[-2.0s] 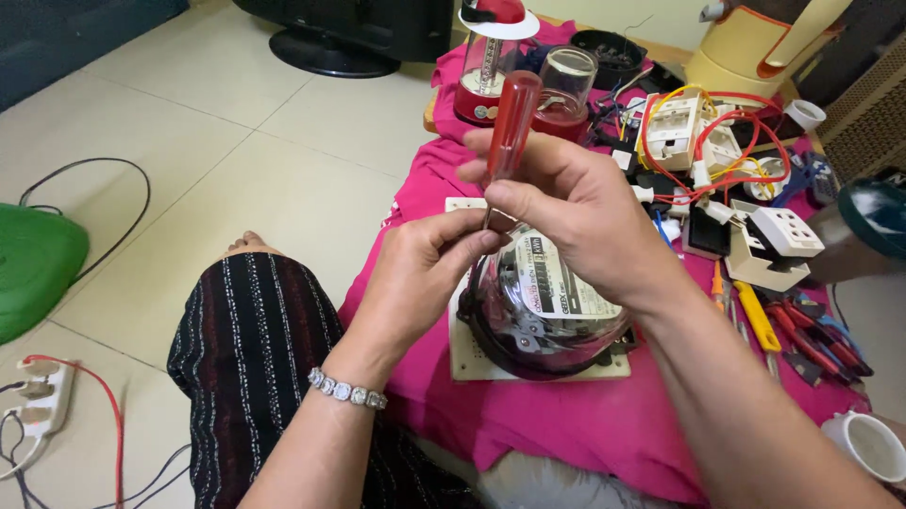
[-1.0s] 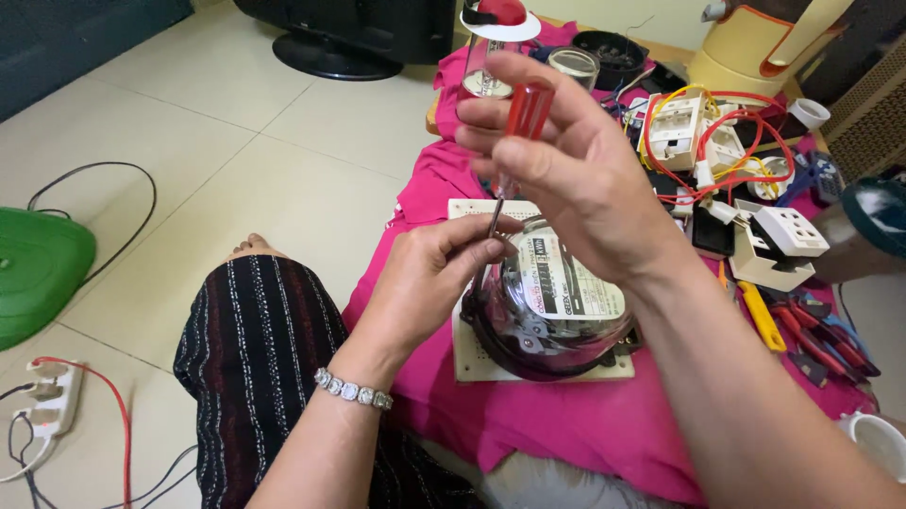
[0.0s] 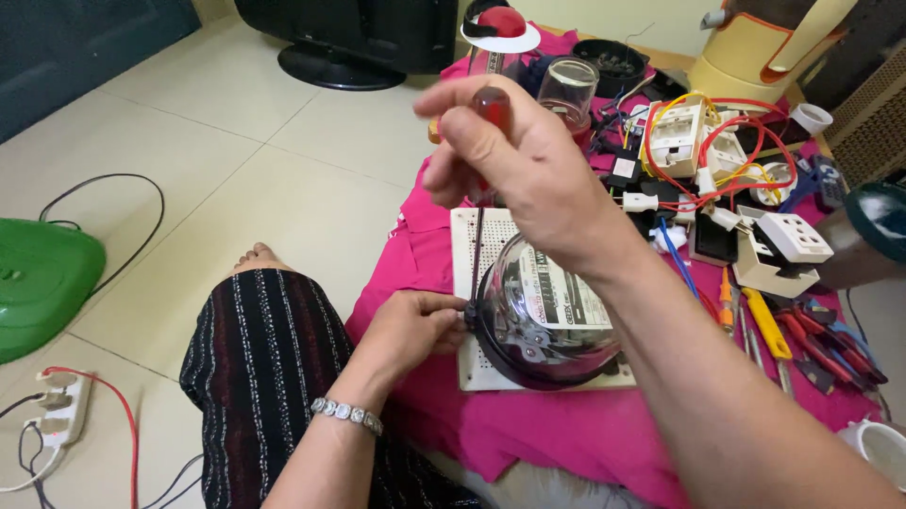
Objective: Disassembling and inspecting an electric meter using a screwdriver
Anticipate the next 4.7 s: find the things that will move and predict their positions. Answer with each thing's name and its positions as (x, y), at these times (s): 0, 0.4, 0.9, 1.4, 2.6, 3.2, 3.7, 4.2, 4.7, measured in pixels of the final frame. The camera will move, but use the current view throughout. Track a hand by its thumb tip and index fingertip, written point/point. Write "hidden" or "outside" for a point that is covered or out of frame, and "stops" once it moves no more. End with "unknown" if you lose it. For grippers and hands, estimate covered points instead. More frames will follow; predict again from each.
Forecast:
red-handled screwdriver: (483, 191) (493, 196) (492, 182) (501, 178) (504, 187) (480, 178) (499, 183) (490, 181) (484, 194)
left hand: (452, 314)/(467, 311) (458, 305)/(470, 307) (461, 308)/(469, 306) (462, 304)/(469, 306) (464, 301)/(466, 309) (464, 297)/(465, 306) (462, 297)/(458, 308) (476, 314)/(472, 294) (473, 309)/(469, 299)
right hand: (456, 119)/(422, 110) (439, 135)/(488, 162) (479, 107)/(451, 112) (437, 139)/(438, 83) (461, 72)/(504, 116) (449, 98)/(420, 97) (457, 101)/(448, 130) (433, 109)/(428, 123) (442, 202)/(425, 191)

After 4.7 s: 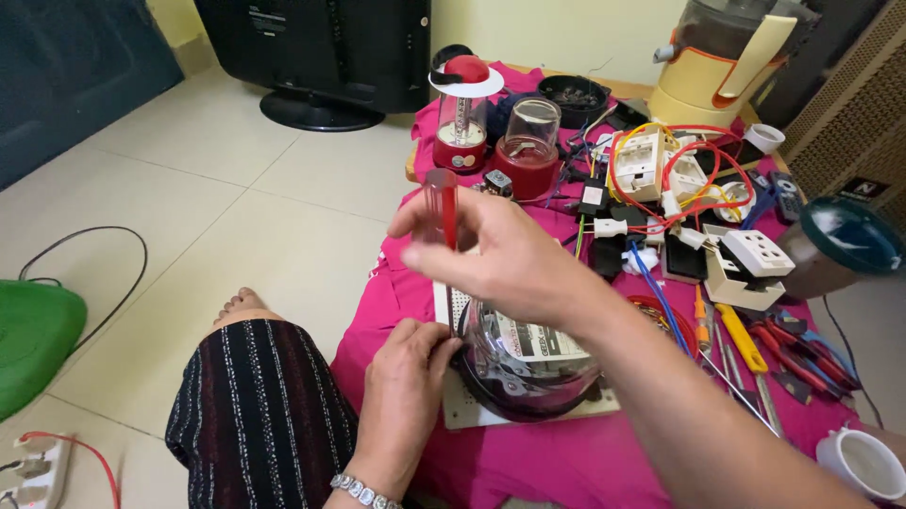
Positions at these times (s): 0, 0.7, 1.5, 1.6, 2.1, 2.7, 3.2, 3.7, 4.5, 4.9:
red-handled screwdriver: (446, 247) (433, 262) (739, 174) (683, 252) (650, 294) (655, 303) stops
left hand: (453, 349)/(449, 338) (455, 348)/(448, 340) (451, 349)/(448, 339) (451, 346)/(451, 339) (453, 345)/(453, 342) (448, 299)/(442, 327) (464, 298)/(440, 316) (468, 295)/(438, 302) (456, 311)/(428, 303) (464, 318)/(446, 314)
right hand: (408, 255)/(394, 243) (424, 267)/(405, 250) (711, 179)/(715, 171) (663, 257)/(673, 246) (651, 302)/(652, 284) (587, 300)/(577, 300) (576, 298)/(568, 308) (575, 303)/(575, 284) (604, 298)/(575, 317) (596, 316)/(578, 333)

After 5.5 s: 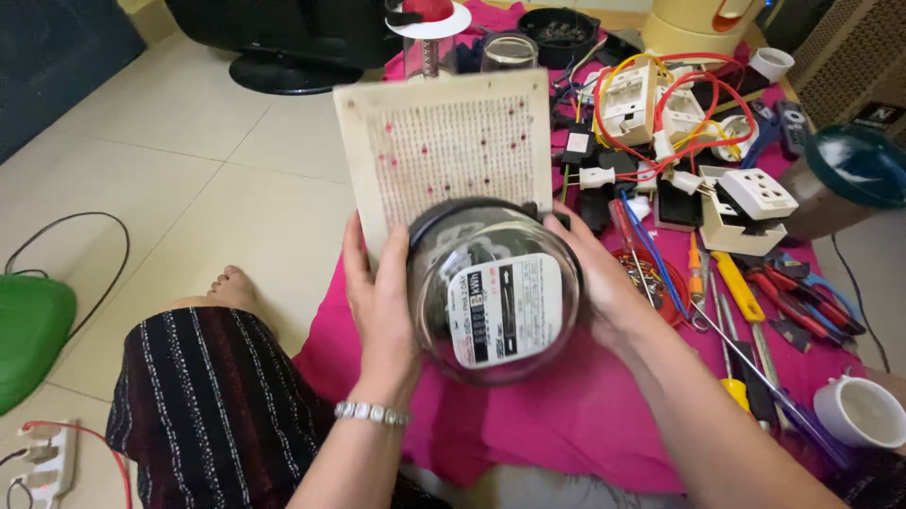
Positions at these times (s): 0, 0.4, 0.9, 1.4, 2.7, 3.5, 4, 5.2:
red-handled screwdriver: (633, 252) (633, 252) (633, 252) (633, 252) (633, 252) (640, 266) (709, 291) (632, 399)
electric meter on perforated mounting board: (481, 263) (468, 227) (467, 222) (463, 220) (447, 247) (451, 251) (462, 254) (465, 264)
left hand: (407, 228)/(357, 212) (396, 228)/(347, 197) (399, 242)/(349, 205) (382, 238)/(344, 247) (402, 237)/(403, 260) (404, 231)/(418, 251) (402, 255)/(438, 251) (402, 260)/(437, 250)
right hand: (548, 211)/(551, 202) (535, 184)/(547, 157) (575, 170)/(538, 141) (547, 170)/(546, 148) (531, 198)/(531, 190) (644, 287)/(642, 286) (758, 248)/(688, 294) (633, 434)/(625, 382)

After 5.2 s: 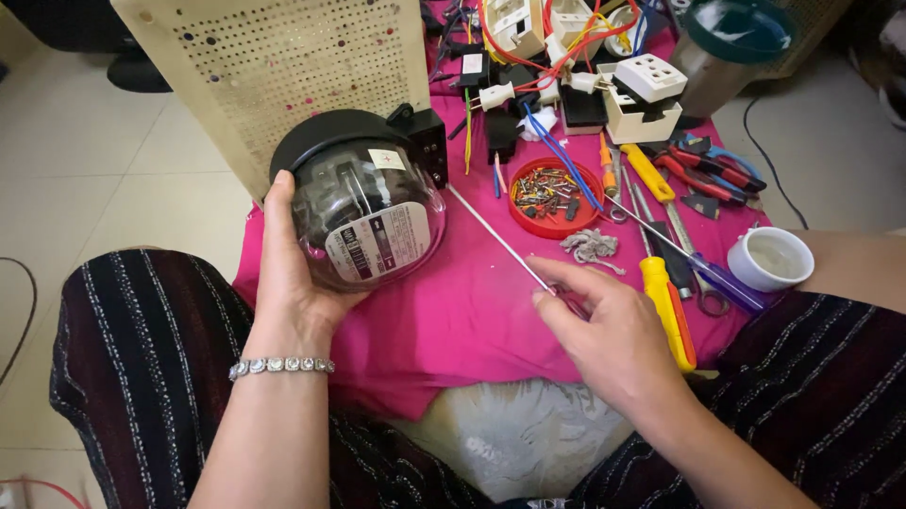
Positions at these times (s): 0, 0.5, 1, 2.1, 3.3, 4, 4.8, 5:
red-handled screwdriver: (527, 266) (518, 264) (515, 262) (514, 254) (505, 266) (510, 253) stops
right hand: (544, 307)/(536, 267) (537, 303)/(527, 268) (536, 293)/(520, 260) (530, 293)/(534, 269) (530, 269)/(504, 286) (547, 256)/(497, 255) (540, 253)/(500, 262) (534, 263)/(503, 280)

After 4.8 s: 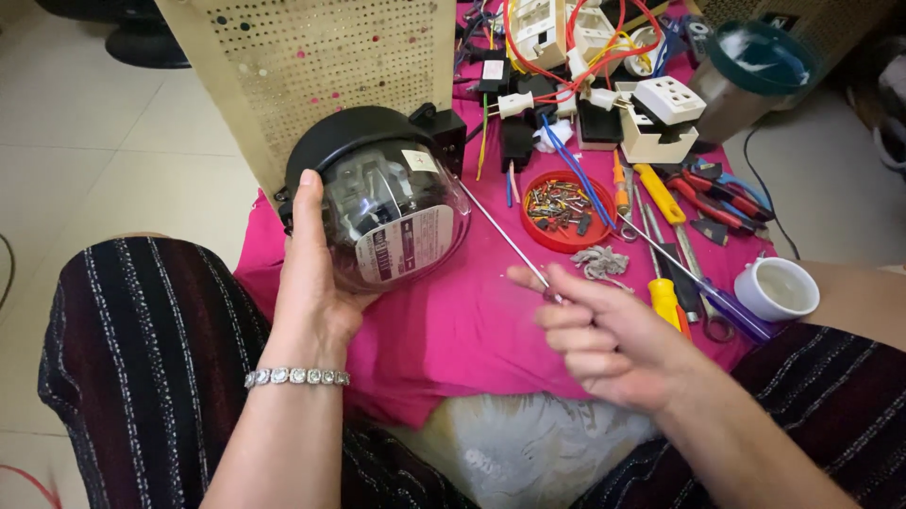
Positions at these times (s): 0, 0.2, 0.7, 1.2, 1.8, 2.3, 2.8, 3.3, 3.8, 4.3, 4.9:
red-handled screwdriver: (531, 264) (527, 270) (529, 268) (542, 261) (535, 268) (537, 270) (526, 266) (539, 251) (565, 224) (565, 240) (577, 261)
electric meter on perforated mounting board: (368, 167) (368, 171) (367, 168) (367, 169) (368, 170) (367, 169) (368, 168) (366, 169) (399, 162) (402, 167) (407, 168)
left hand: (303, 178)/(348, 181) (306, 184)/(350, 185) (305, 181)/(350, 182) (304, 182)/(347, 186) (313, 160)/(323, 199) (313, 152)/(319, 197) (314, 159)/(314, 204) (314, 152)/(318, 203) (357, 181)/(346, 233) (347, 193)/(350, 230) (306, 229)/(387, 184)
right hand: (559, 266)/(518, 272) (551, 276)/(519, 290) (547, 282)/(510, 277) (558, 290)/(559, 263) (563, 269)/(518, 266) (537, 295)/(551, 312) (538, 292)/(541, 310) (554, 257)/(566, 276) (578, 230)/(587, 252) (571, 246)/(576, 270) (604, 291)/(588, 336)

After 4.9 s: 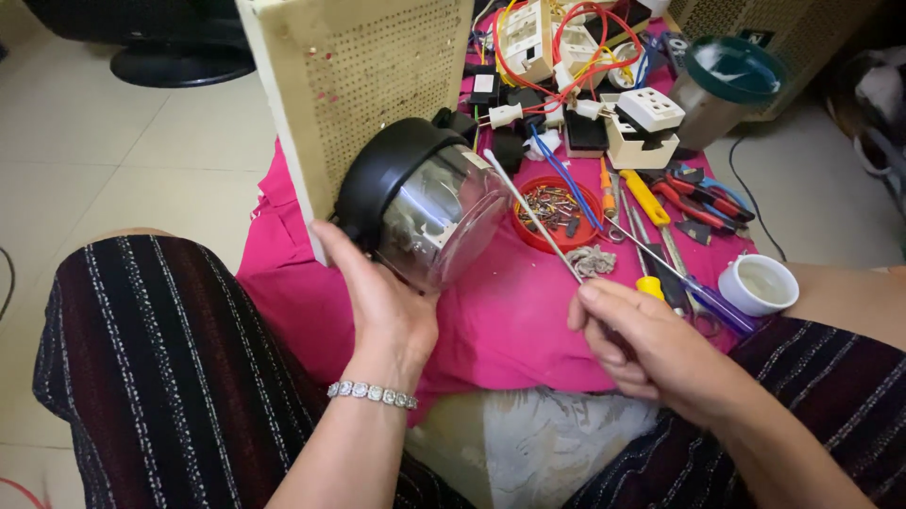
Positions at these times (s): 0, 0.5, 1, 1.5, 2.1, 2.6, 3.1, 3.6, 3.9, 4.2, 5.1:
red-handled screwdriver: (565, 260) (486, 332) (478, 337) (467, 342) (464, 341) (467, 345) (467, 348) (472, 347) (470, 352) (474, 342) (473, 344)
left hand: (310, 229)/(385, 190) (329, 240)/(376, 218) (324, 232)/(381, 216) (325, 232)/(380, 210) (325, 226)/(378, 205) (340, 219)/(391, 200) (334, 215)/(400, 208) (342, 217)/(395, 203) (345, 214)/(405, 201) (341, 216)/(393, 203) (342, 214)/(394, 200)
right hand: (591, 287)/(577, 331) (520, 382)/(500, 354) (508, 386)/(488, 353) (493, 388)/(482, 346) (488, 370)/(483, 355) (493, 381)/(480, 370) (487, 397)/(480, 357) (494, 387)/(481, 353) (509, 366)/(464, 368) (496, 380)/(482, 339) (496, 381)/(480, 338)

